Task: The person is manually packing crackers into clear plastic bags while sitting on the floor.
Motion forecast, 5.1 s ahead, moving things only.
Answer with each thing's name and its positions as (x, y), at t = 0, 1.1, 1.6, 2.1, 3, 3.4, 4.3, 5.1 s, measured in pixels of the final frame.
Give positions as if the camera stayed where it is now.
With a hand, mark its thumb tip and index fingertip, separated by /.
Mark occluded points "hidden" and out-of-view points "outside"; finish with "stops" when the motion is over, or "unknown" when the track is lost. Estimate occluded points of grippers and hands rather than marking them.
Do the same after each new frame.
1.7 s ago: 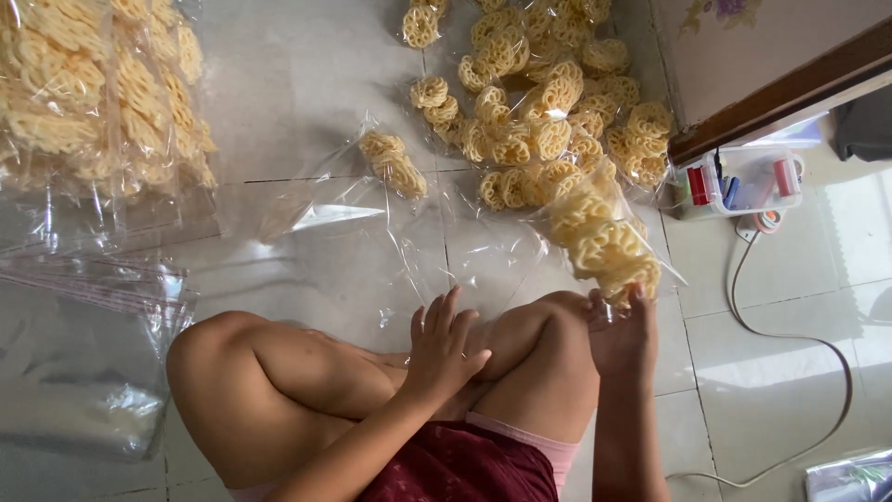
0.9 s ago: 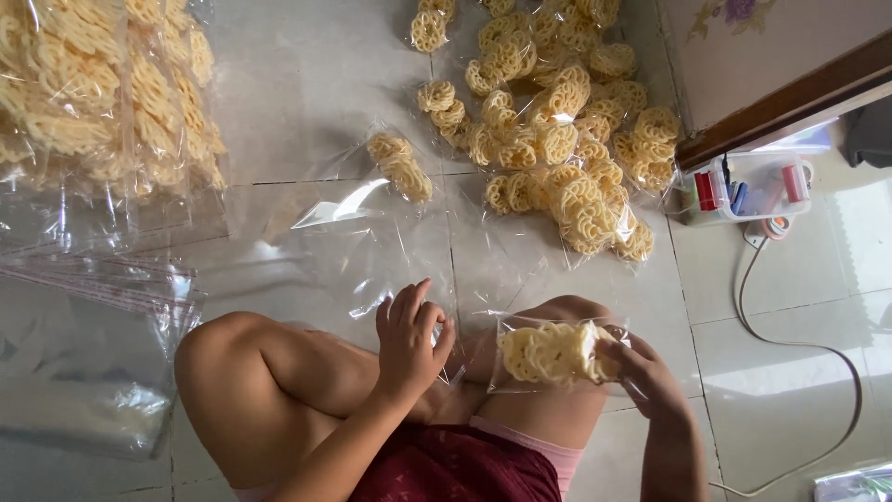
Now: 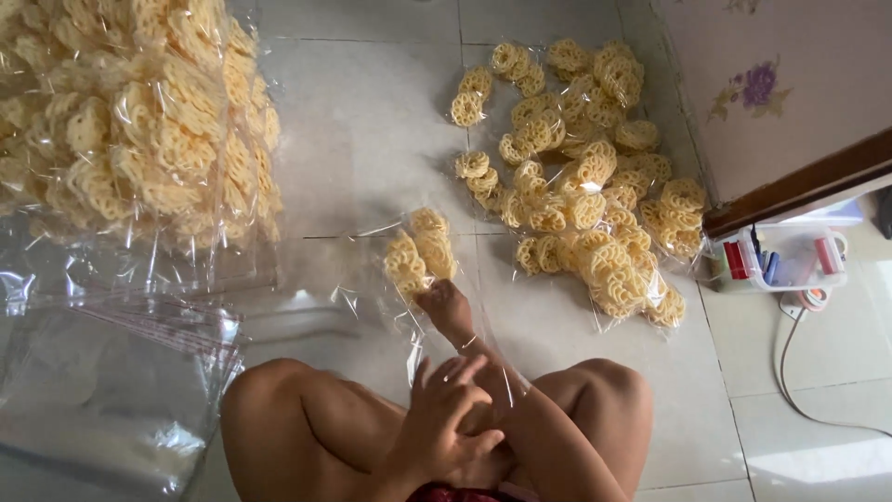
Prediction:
large clear plastic bag: (411, 307) (412, 309) (427, 309) (414, 303) (424, 294) (423, 290) (444, 332) (437, 323)
small packet of yellow crackers: (407, 266) (410, 227) (405, 243) (408, 222) (420, 219) (414, 214) (433, 225) (427, 230)
small packet of yellow crackers: (433, 243) (433, 243) (436, 235) (429, 209) (446, 209) (442, 197) (464, 224) (447, 216)
left hand: (487, 416)/(472, 395) (351, 299)/(355, 295) (352, 292)/(370, 289) (360, 298)/(373, 289) (384, 307)/(368, 287) (371, 310)/(360, 290) (486, 481)/(489, 435) (371, 269)/(385, 274)
right hand: (417, 293)/(430, 291) (391, 262)/(418, 223) (423, 258)/(409, 248) (418, 241)/(418, 221) (429, 252)/(435, 216) (416, 248)/(441, 213) (428, 235)/(458, 228) (430, 251)/(446, 232)

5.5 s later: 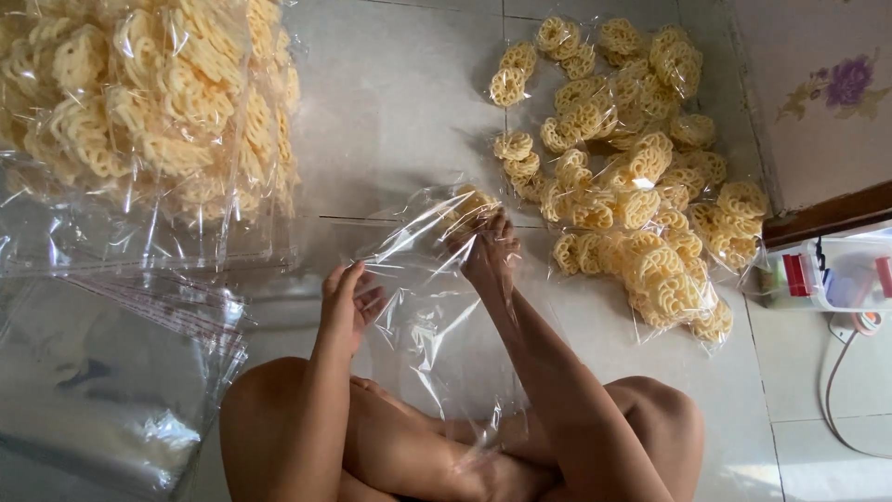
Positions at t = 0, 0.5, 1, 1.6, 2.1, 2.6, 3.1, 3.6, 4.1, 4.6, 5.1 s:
large clear plastic bag: (446, 310) (456, 301) (452, 293) (450, 291) (457, 309) (468, 309) (467, 305) (469, 299) (463, 292) (452, 299) (452, 277)
small packet of yellow crackers: (453, 219) (456, 208) (450, 202) (456, 226) (456, 226) (456, 226) (456, 226) (456, 226) (456, 226) (442, 220) (438, 197)
left hand: (364, 263)/(349, 270) (370, 269)/(394, 272) (386, 275)/(373, 252) (369, 256)/(372, 246) (363, 269)/(373, 264) (369, 268)/(372, 270) (376, 269)/(380, 276) (372, 273)/(371, 273) (374, 265)/(373, 261) (394, 270)/(380, 254) (390, 263)/(378, 252)
right hand: (471, 227)/(480, 220) (459, 231)/(461, 207) (475, 222)/(460, 215) (484, 395)/(480, 359) (502, 414)/(498, 424) (533, 430)/(522, 424) (578, 423)/(579, 396) (550, 361)/(552, 345) (584, 350)/(576, 340) (449, 271)/(446, 240) (450, 222)/(444, 204)

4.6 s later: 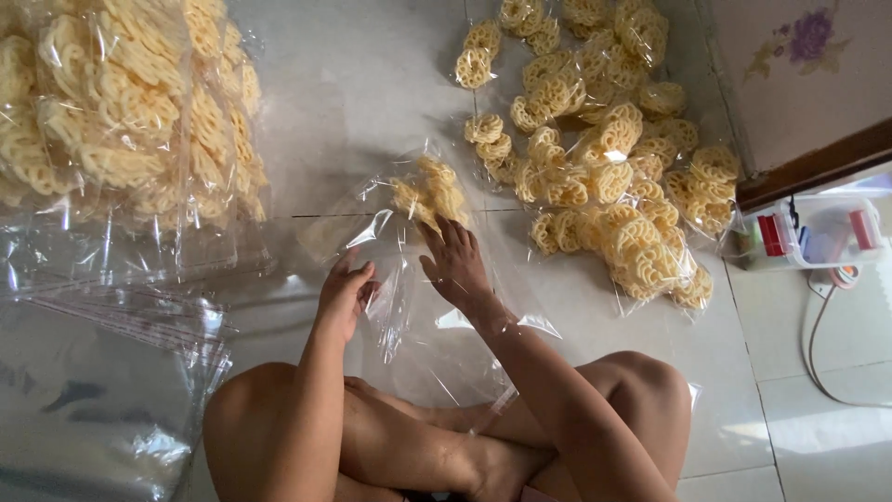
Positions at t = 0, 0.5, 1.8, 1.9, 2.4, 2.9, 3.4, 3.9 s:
large clear plastic bag: (432, 286) (430, 263) (449, 281) (451, 280) (462, 271) stops
small packet of yellow crackers: (415, 206) (410, 184) (428, 189) stops
small packet of yellow crackers: (694, 395) (694, 395) (681, 400) (681, 391) (771, 384) (464, 396) (450, 400) (451, 400)
left hand: (372, 261)/(357, 247) (366, 255)/(354, 245) (333, 275)/(321, 272) (332, 278)/(321, 273) (334, 299)/(312, 279) (470, 423)/(463, 375) (451, 411)/(440, 372) (453, 414)/(440, 372)
right hand: (428, 258)/(422, 226) (426, 208)/(418, 190) (666, 444)/(691, 423) (665, 438)/(680, 419) (747, 387)/(756, 408) (482, 453)/(494, 406) (480, 438)/(476, 420) (482, 440)/(475, 415)

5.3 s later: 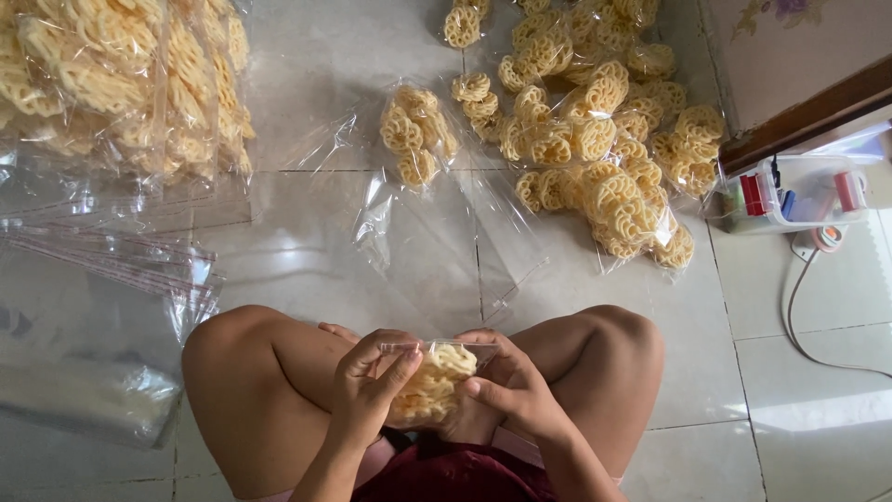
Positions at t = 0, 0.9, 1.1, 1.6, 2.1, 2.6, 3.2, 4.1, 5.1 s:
small packet of yellow crackers: (429, 383) (437, 407) (438, 386) (442, 393) (439, 373) (442, 402) (470, 409) (434, 333) (431, 336)
left hand: (417, 355)/(420, 350) (423, 364)/(428, 361) (414, 351)/(426, 354) (411, 348)/(424, 365) (431, 364)/(430, 380) (414, 358)/(430, 379) (446, 402)/(449, 332) (427, 349)/(434, 319) (435, 356)/(436, 337)
right hand: (467, 381)/(457, 347) (484, 361)/(479, 359) (488, 357)/(480, 367) (492, 343)/(487, 360) (452, 379)/(462, 375) (479, 373)/(476, 372) (524, 338)/(521, 355) (462, 357)/(450, 327) (466, 354)/(457, 339)

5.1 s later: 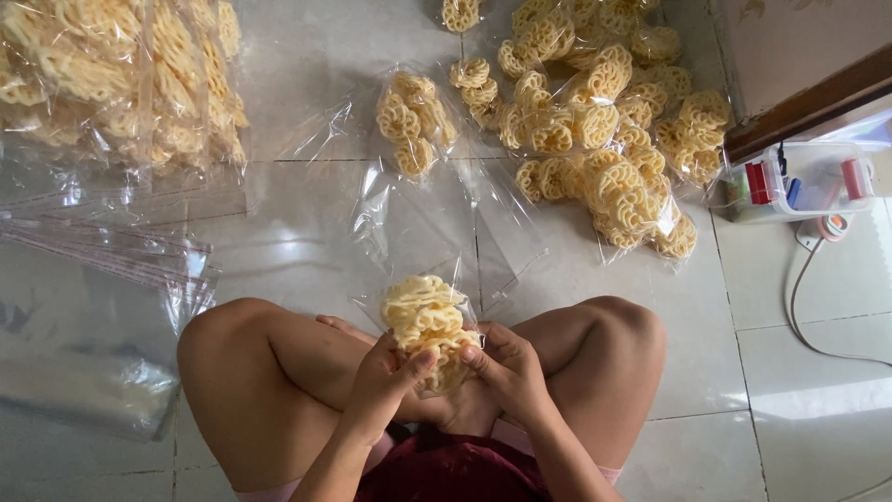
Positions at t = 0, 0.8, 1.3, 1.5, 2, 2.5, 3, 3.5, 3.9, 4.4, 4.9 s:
large clear plastic bag: (429, 202) (429, 202) (429, 202) (429, 202) (437, 208) (439, 210) (431, 203) (386, 144) (405, 181) (403, 175) (415, 186)
small packet of yellow crackers: (404, 137) (404, 137) (404, 137) (404, 137) (404, 137) (404, 137) (404, 137) (404, 137) (404, 137) (402, 116) (408, 116)
small packet of yellow crackers: (429, 330) (440, 324) (661, 262) (643, 256) (635, 262) (518, 313) (440, 221) (366, 135) (375, 140) (372, 130) (376, 132)
left hand: (434, 352)/(435, 331) (434, 340)/(445, 325) (479, 311)/(463, 292) (473, 317)/(470, 258) (458, 288)/(457, 286) (452, 275)/(444, 279) (466, 284)/(457, 287) (470, 279)/(460, 284) (378, 210)/(361, 206) (509, 296)/(440, 263) (467, 324)/(465, 291)
right hand: (465, 348)/(456, 333) (474, 354)/(458, 320) (683, 295)/(644, 284) (676, 290)/(637, 278) (671, 291)/(631, 281) (563, 299)/(556, 299) (454, 251)/(467, 222) (376, 172)/(383, 152) (374, 167)/(392, 140) (371, 166)/(397, 125) (389, 154)/(398, 128)

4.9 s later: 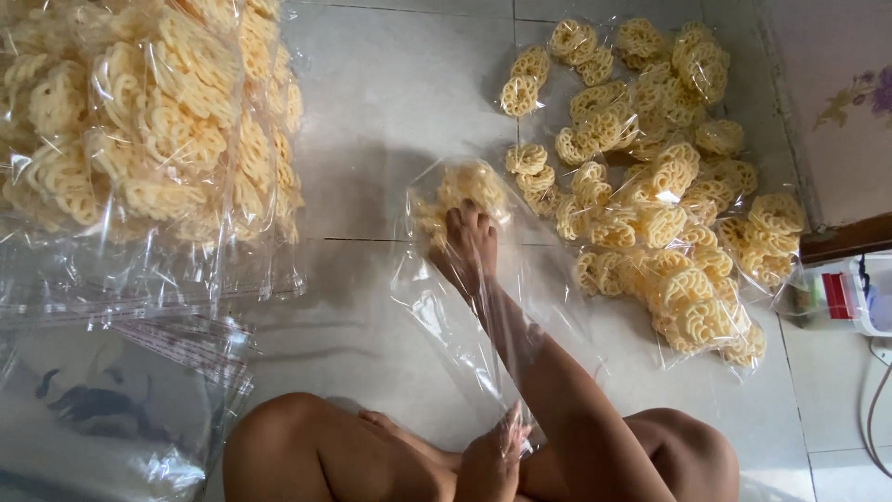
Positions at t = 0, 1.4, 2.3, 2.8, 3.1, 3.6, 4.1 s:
large clear plastic bag: (474, 293) (445, 346) (454, 335) (459, 329) (445, 317) (458, 311) (467, 303)
small packet of yellow crackers: (457, 195) (422, 240) (452, 229) (426, 224) (451, 220) (458, 207) (461, 206)
small packet of yellow crackers: (485, 188) (440, 229) (471, 213) (451, 217) (467, 202) (484, 201) (491, 207)
small packet of yellow crackers: (431, 223) (409, 278) (427, 249) (397, 244) (433, 243) (438, 225) (445, 240)
left hand: (517, 440)/(514, 398) (359, 307)/(354, 314) (363, 281)/(373, 278) (409, 299)/(415, 297) (370, 283)/(380, 281) (386, 282)/(402, 278) (391, 277)/(391, 272)
right hand: (442, 246)/(453, 219) (408, 309)/(423, 253) (442, 274)/(447, 234) (432, 241)/(414, 215) (441, 241)/(457, 220) (431, 258)/(424, 225) (449, 280)/(465, 233)

